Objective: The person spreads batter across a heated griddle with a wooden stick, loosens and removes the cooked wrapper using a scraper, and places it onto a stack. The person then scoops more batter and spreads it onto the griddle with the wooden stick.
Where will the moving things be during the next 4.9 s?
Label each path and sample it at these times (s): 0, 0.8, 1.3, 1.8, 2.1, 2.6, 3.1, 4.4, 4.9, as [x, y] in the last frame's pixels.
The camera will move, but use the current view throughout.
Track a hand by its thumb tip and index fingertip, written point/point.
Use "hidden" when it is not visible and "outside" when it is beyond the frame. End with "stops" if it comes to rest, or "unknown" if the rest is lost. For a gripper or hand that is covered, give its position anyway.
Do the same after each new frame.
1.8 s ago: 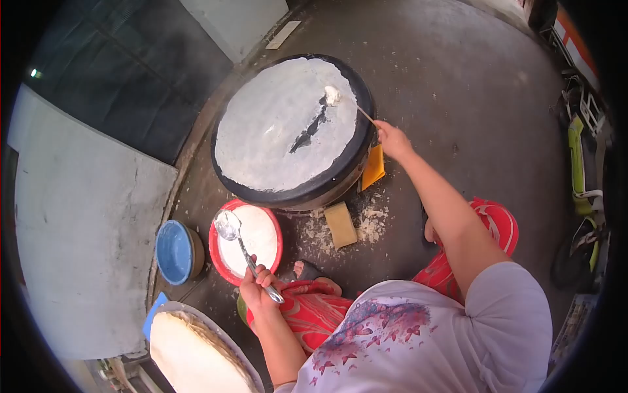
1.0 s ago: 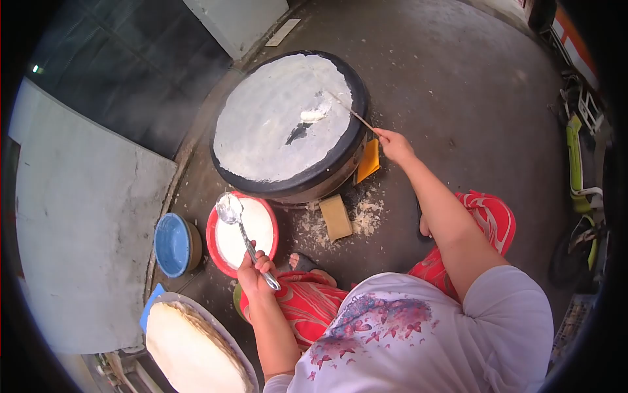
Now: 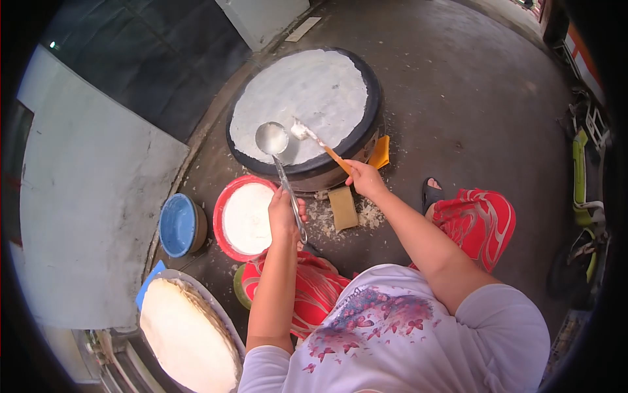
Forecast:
long wooden spreading stick: [332, 153] [298, 210] [365, 138] [357, 117] [364, 124] [346, 150] [319, 155] [260, 109] [287, 124]
metal ladle: [282, 175] [235, 177] [240, 247] [255, 249] stops
left hand: [287, 190]/[293, 186] [230, 206]/[245, 189] [228, 249]/[242, 246] [250, 275]/[262, 270] [247, 286]/[253, 282] [209, 250]/[207, 241] [265, 156]/[262, 143] [300, 158]/[302, 151] [299, 158]/[301, 149]
right hand: [355, 169]/[348, 161] [330, 206]/[324, 197] [375, 160]/[373, 136] [371, 138]/[368, 125] [372, 136]/[368, 128] [366, 172]/[360, 155] [349, 185]/[339, 161] [282, 112]/[278, 108] [304, 126]/[300, 125]

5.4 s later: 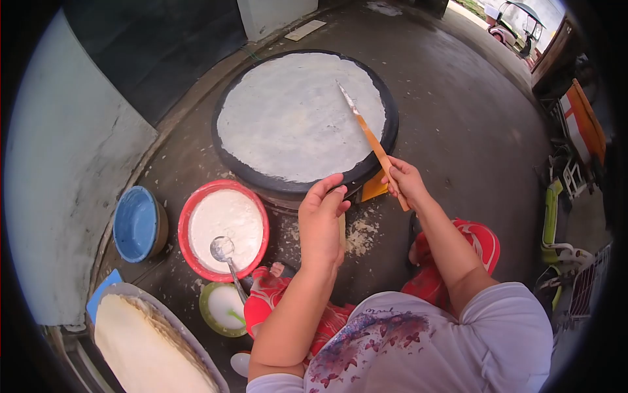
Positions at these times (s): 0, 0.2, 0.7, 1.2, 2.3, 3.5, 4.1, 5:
long wooden spreading stick: [374, 144] [384, 153] [375, 149] [377, 187] [316, 160] [276, 163] [363, 177] [321, 192]
left hand: [344, 191]/[343, 177] [345, 192]/[344, 178] [343, 194]/[342, 180] [347, 196]/[347, 184] [357, 201]/[358, 189] [339, 200]/[340, 187] [351, 208]/[354, 195] [358, 216]/[360, 204]
right hand: [393, 167]/[387, 158] [405, 179]/[399, 170] [392, 181]/[390, 167] [401, 213]/[392, 202] [348, 199]/[343, 176] [317, 177]/[307, 172] [388, 215]/[379, 205] [377, 252]/[370, 233]

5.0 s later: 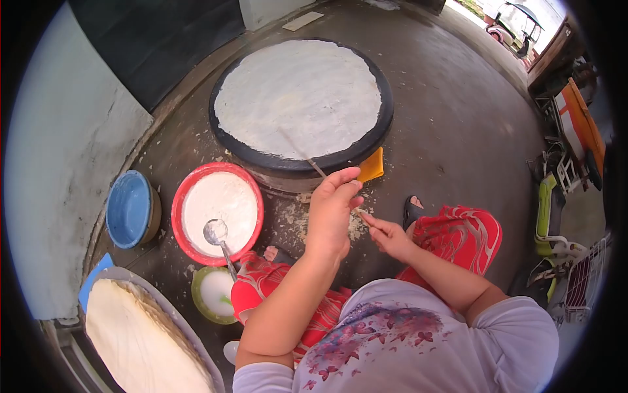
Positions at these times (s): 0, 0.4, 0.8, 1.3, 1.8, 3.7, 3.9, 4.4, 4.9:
long wooden spreading stick: [317, 169] [259, 202] [254, 211] stops
orange scraper with metal blade: [371, 166] [371, 166] [371, 166] [371, 166] [371, 166] hidden hidden [203, 98] [314, 148]
left hand: [357, 181]/[359, 171] [342, 171]/[344, 159] [315, 168]/[317, 154] [163, 274]/[152, 261] [250, 311]/[226, 300] unknown
right hand: [373, 230]/[366, 211] [287, 225]/[280, 210] [305, 247]/[299, 236] [356, 248]/[355, 247] [382, 178]/[395, 180] unknown

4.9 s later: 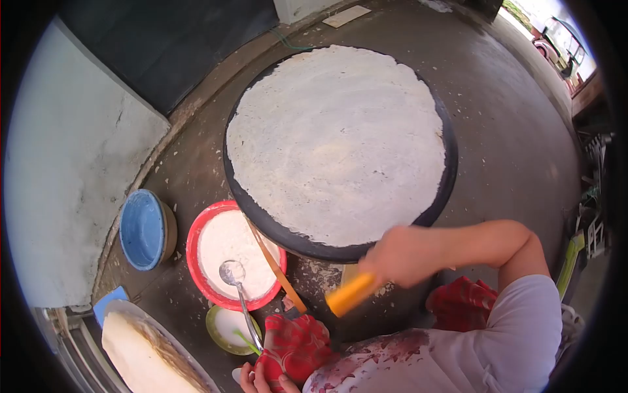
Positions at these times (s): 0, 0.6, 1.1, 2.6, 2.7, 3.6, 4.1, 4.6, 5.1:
orange scraper with metal blade: [353, 293] [452, 198] [399, 336] [419, 360] [424, 370] hidden outside [193, 376] [178, 376]
thin round white wrapper: [335, 145] [335, 145] [342, 138] [322, 171] [298, 189] hidden [158, 384] [164, 372] [161, 368]
left hand: [285, 374]/[264, 365] [300, 389]/[281, 378] [335, 267]/[340, 242] [229, 217]/[228, 215] [184, 211]/[185, 205] unknown
right hand: [387, 278]/[379, 266] [454, 201]/[466, 187] [410, 342]/[409, 320] [451, 322]/[447, 305] [441, 327]/[443, 299] unknown

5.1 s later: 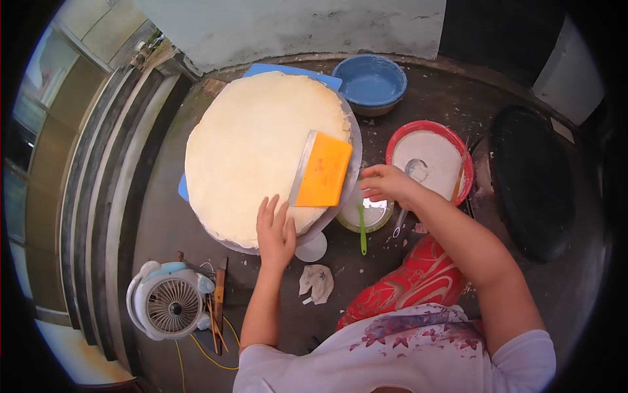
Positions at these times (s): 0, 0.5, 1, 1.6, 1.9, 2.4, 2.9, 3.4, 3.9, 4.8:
long wooden spreading stick: [458, 185] [458, 185] [458, 185] [458, 185] [493, 166] [502, 187] [516, 125] [426, 191] [402, 201] [400, 203]
green plastic long-handled brush: [362, 229] [362, 229] [362, 229] [362, 229] [362, 229] [366, 222] [368, 221] [361, 208] [365, 206] [369, 205]
left hand: [289, 218]/[286, 201] [255, 108]/[242, 100] [257, 102]/[243, 96] [342, 146]/[339, 119] [388, 233]/[393, 218] [371, 243]/[361, 229] [370, 245]/[360, 231] [361, 232]/[357, 233] [362, 233]/[361, 237] [366, 238]/[366, 241]
right hand: [368, 181]/[367, 175] [479, 229]/[476, 228] [459, 245]/[456, 244] [445, 216]/[447, 218] [496, 219]/[497, 213] [529, 225]/[526, 210] [554, 150]/[548, 139] [454, 204]/[451, 199] [429, 210]/[424, 203] [428, 212]/[418, 205]

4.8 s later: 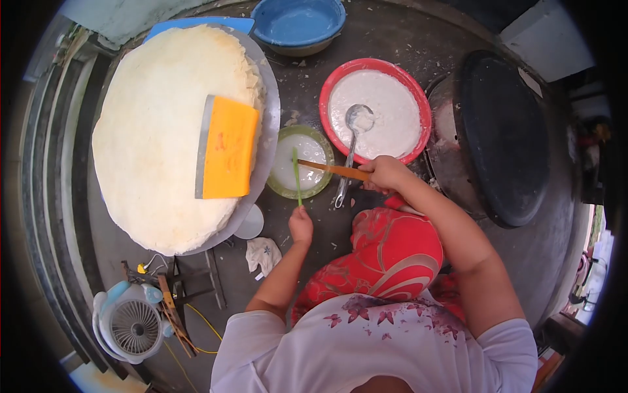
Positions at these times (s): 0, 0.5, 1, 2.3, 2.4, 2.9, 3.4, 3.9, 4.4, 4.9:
long wooden spreading stick: [339, 170] [403, 165] [489, 195] [507, 200] [508, 198] [514, 193] [510, 194] [513, 188] [516, 192] [512, 203]
metal ladle: [351, 152] [351, 152] [364, 126] [340, 129] [360, 141] [371, 140] [349, 134] [375, 136] [389, 98] [421, 71]
green plastic long-handled brush: [297, 179] [385, 223] stops
left hand: [305, 208]/[307, 209] [329, 184]/[320, 177] [371, 157]/[374, 161] [350, 153]/[347, 150] [364, 158]/[363, 159] [374, 154]/[371, 145] [357, 161]/[351, 157] [379, 154]/[390, 157] [408, 149]/[413, 142] [457, 118]/[454, 114]
right hand: [376, 179]/[363, 170] [447, 201]/[441, 185] [495, 256]/[496, 239] [493, 269]/[499, 250] [493, 268]/[500, 249] [498, 266]/[504, 247] [494, 267]/[501, 248] [496, 264]/[494, 260] [499, 268]/[497, 262] [496, 272]/[499, 262]

